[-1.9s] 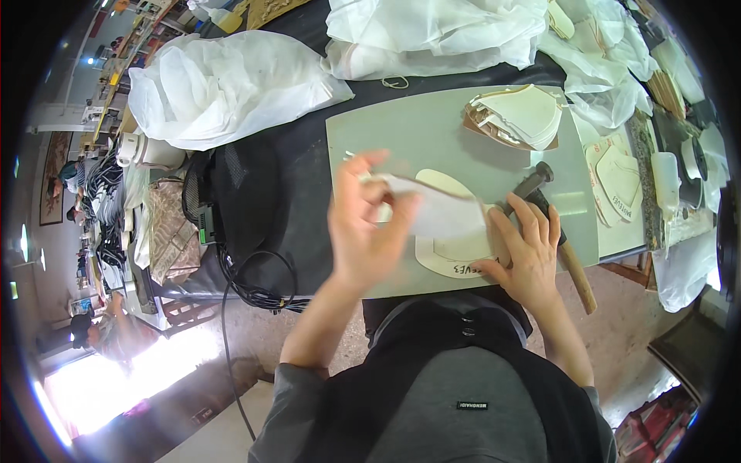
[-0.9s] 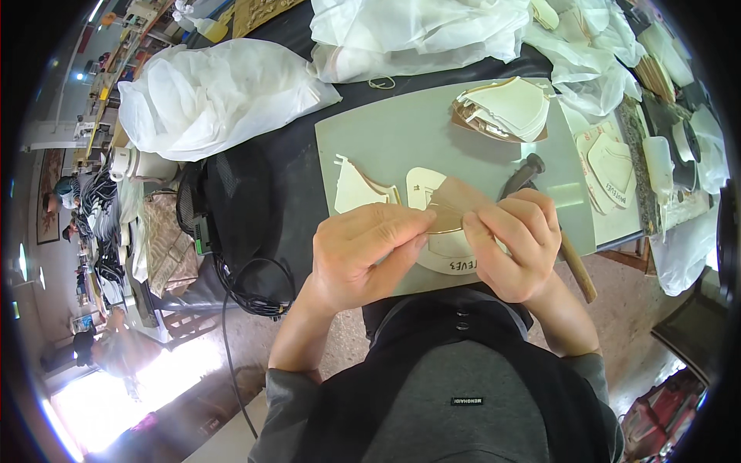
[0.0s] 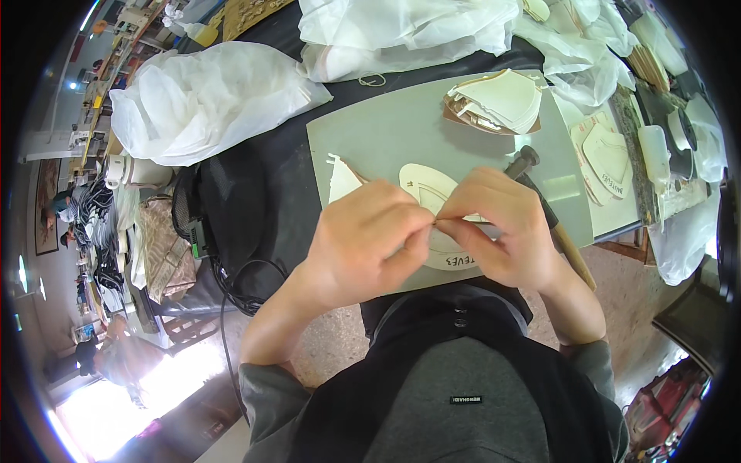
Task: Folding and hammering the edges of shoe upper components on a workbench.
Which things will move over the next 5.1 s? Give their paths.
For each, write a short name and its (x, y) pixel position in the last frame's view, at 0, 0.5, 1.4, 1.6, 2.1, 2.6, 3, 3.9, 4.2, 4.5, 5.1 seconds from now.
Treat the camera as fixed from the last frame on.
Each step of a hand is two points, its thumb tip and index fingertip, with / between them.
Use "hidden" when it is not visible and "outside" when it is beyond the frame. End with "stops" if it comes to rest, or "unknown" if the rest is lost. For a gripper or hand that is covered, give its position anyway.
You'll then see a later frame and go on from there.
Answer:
cream template marked BNSTEVE3: (438, 208) (438, 208) (438, 208) (438, 208) (438, 208) (438, 208) (438, 208) (438, 208) (438, 208) (438, 208) (454, 231)
cream shoe upper piece: (446, 226) (447, 242) (365, 187) (362, 193) (359, 192) (340, 139) stops
cream shoe upper piece: (505, 100) (505, 100) (505, 100) (505, 100) (505, 100) (505, 100) (507, 69) (450, 232) stops
small stack of cream shoe pieces: (344, 181) (344, 181) (344, 181) (344, 181) (368, 200) (347, 146) stops
left hand: (415, 224)/(425, 219) (410, 205)/(412, 206) (370, 218)/(381, 164) (363, 223)/(371, 171) (356, 206)/(353, 181) (484, 86)/(461, 72) (487, 79)/(477, 68) (444, 223)/(440, 215) (445, 221)/(444, 213) (446, 223)/(444, 213) (428, 225)/(425, 193)
right hand: (446, 225)/(450, 219) (441, 213)/(439, 211) (516, 212)/(514, 183) (508, 212)/(507, 187) (537, 216)/(535, 197) (541, 165)/(549, 134) (508, 172)/(530, 122) (491, 256)/(492, 243) (490, 256)/(490, 237) (496, 260)/(471, 245) (499, 262)/(472, 244)

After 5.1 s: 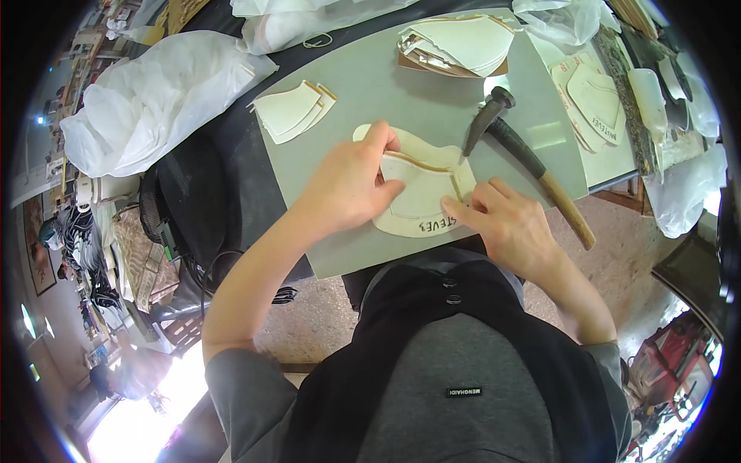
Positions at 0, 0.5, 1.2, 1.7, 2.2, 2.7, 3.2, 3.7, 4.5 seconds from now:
wooden-handled hammer: (527, 159) (527, 159) (527, 159) (527, 159) (522, 145) (497, 194) (494, 201) (486, 199) (468, 201)
cream shoe upper piece: (417, 189) (417, 200) (436, 204) (440, 204) (444, 200) (440, 202) (431, 200) (419, 199) (412, 199)
left hand: (396, 187)/(388, 152) (399, 193)/(403, 168) (414, 209)/(432, 190) (418, 214)/(433, 190) (418, 208)/(430, 191) (419, 208)/(433, 187) (405, 202)/(418, 183) (392, 195)/(404, 179) (385, 193)/(393, 175)
right hand: (482, 221)/(448, 204) (471, 213)/(440, 182) (475, 211)/(453, 185) (485, 220)/(448, 184) (524, 160)/(518, 125) (491, 204)/(506, 191) (479, 211)/(498, 198) (476, 214)/(496, 200) (466, 214)/(481, 199)

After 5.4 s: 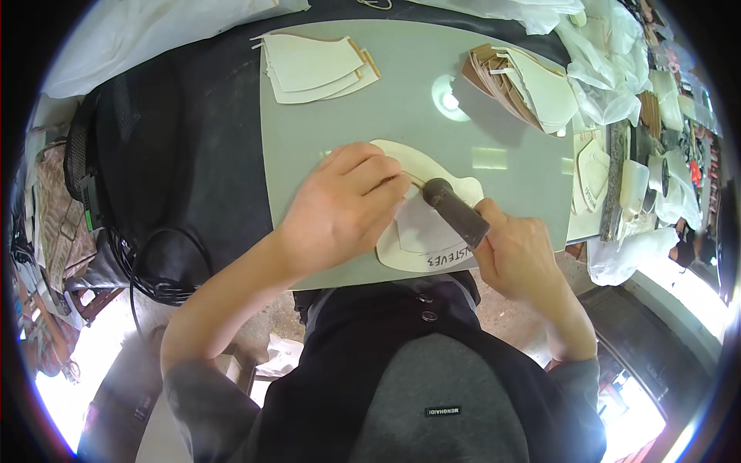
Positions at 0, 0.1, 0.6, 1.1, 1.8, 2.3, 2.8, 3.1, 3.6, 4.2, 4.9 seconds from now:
wooden-handled hammer: (468, 222) (469, 223) (480, 213) (482, 201) (486, 177) (514, 220) (524, 182) stops
cream template marked BNSTEVE3: (421, 213) (422, 213) (420, 211) (418, 211) (423, 211) (437, 216) (408, 208) stops
cream shoe upper piece: (421, 219) (423, 219) (426, 215) (424, 216) (424, 213) (423, 216) (422, 217) (421, 227) (419, 213) (390, 208) (394, 210)
left hand: (389, 202)/(406, 182) (389, 201)/(407, 184) (388, 197)/(402, 182) (387, 200)/(400, 181) (387, 197)/(390, 158) (381, 195)/(397, 177) (386, 190)/(389, 182) (410, 198)/(399, 167) (417, 184)/(406, 147) (363, 178)/(380, 166) (360, 188)/(374, 164)
right hand: (463, 232)/(483, 224) (465, 234)/(485, 224) (456, 224)/(484, 217) (457, 213)/(481, 204) (462, 202)/(480, 195) (503, 237)/(516, 233) (516, 183)/(535, 167) (426, 206)/(424, 186) (434, 185)/(438, 179) (408, 204)/(403, 180) (418, 211)/(393, 173)

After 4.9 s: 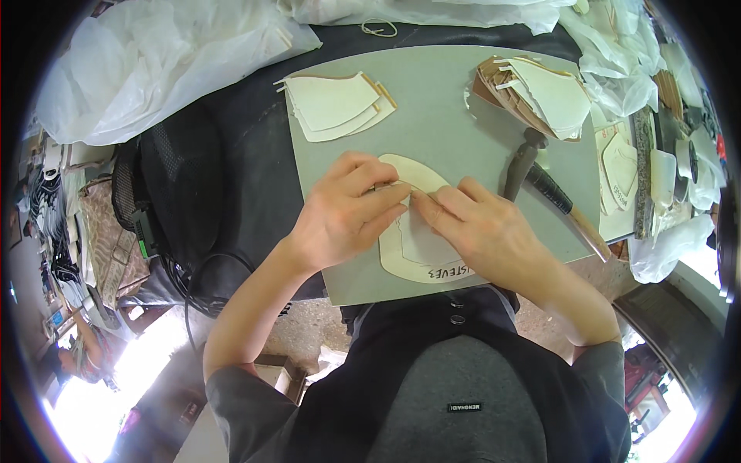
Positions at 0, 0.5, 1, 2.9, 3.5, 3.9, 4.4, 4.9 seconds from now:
wooden-handled hammer: (552, 193) (552, 193) (478, 184) (505, 225) (551, 199) stops
cream shoe upper piece: (425, 229) (432, 228) (435, 226) (426, 224) (342, 122) (330, 106) stops
cream shoe upper piece: (552, 97) (552, 97) (552, 97) (552, 97) (552, 97) (552, 97) (552, 93) (499, 115)
left hand: (392, 211)/(402, 189) (405, 227)/(411, 195) (406, 223)/(409, 195) (395, 212)/(407, 171) (311, 101)/(304, 92) (386, 69)/(375, 42) (531, 88)/(522, 62) (469, 96)/(462, 83)
right hand: (448, 228)/(420, 195) (545, 193)/(553, 160) (475, 211)/(492, 198) (503, 238)/(522, 230) (452, 259)/(468, 209) (532, 450)/(576, 460) (499, 328)/(504, 318) (464, 273)/(466, 252)

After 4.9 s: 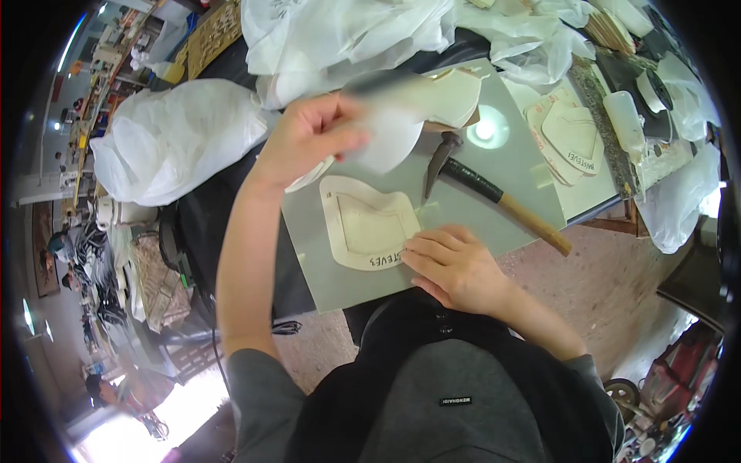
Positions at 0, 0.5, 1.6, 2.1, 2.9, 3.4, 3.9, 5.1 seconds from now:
wooden-handled hammer: (489, 191) (489, 191) (489, 191) (489, 191) (489, 191) (481, 182) (435, 226) (422, 238)
cream template marked BNSTEVE3: (369, 227) (369, 227) (367, 241) (374, 247) (368, 248) (370, 248) (373, 248) (367, 247)
cream shoe upper piece: (384, 135) (374, 234) (375, 237) (386, 246) (392, 251) (396, 247) (399, 248) (383, 252)
left hand: (360, 132)/(358, 124) (363, 232)/(381, 215) (359, 237)/(351, 208) (372, 243)/(374, 226) (376, 254)/(387, 235) (377, 255)/(385, 235) (379, 253)/(390, 235) (357, 248)/(367, 230)
right hand: (419, 272)/(410, 251) (436, 252)/(427, 239) (428, 252)/(404, 236) (427, 250)/(399, 231) (429, 250)/(400, 229) (480, 203)/(463, 166) (427, 237)/(442, 222) (411, 248)/(434, 235)

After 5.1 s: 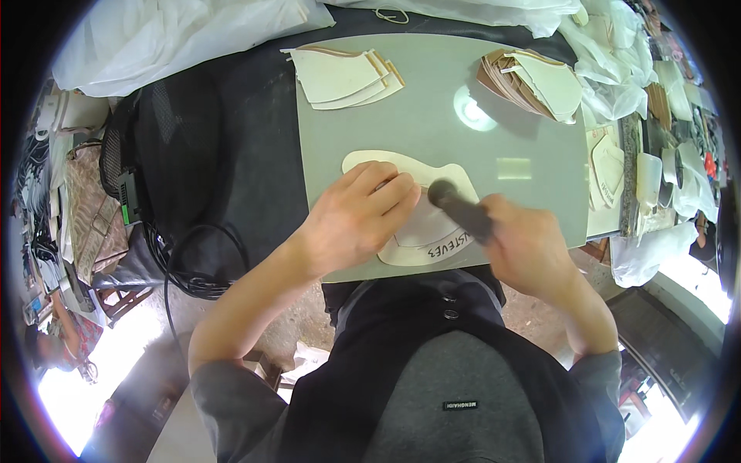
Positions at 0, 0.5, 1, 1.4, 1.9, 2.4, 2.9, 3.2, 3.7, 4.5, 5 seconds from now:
wooden-handled hammer: (472, 218) (473, 212) (465, 204) (476, 198) (447, 208) (438, 202) (435, 192) (431, 190) (419, 182) (480, 215) (526, 177)
cream shoe upper piece: (421, 220) (418, 219) (419, 216) (420, 216) (413, 218) (412, 217) (412, 217) (412, 217) (409, 215) (409, 209) (406, 207)
left hand: (387, 207)/(414, 190) (381, 208)/(402, 191) (385, 208)/(401, 193) (384, 203)/(393, 191) (383, 206)/(384, 181) (376, 207)/(383, 187) (375, 207)/(380, 187) (378, 207)/(378, 187) (384, 203)/(357, 170) (377, 187)/(371, 150) (382, 171)/(381, 165)
right hand: (465, 227)/(490, 219) (462, 227)/(483, 215) (449, 221)/(478, 215) (448, 215)/(475, 206) (443, 220)/(472, 211) (439, 214)/(466, 203) (433, 209)/(463, 201) (428, 203)/(458, 194) (416, 197)/(446, 184) (487, 223)/(498, 211) (437, 231)/(441, 202)

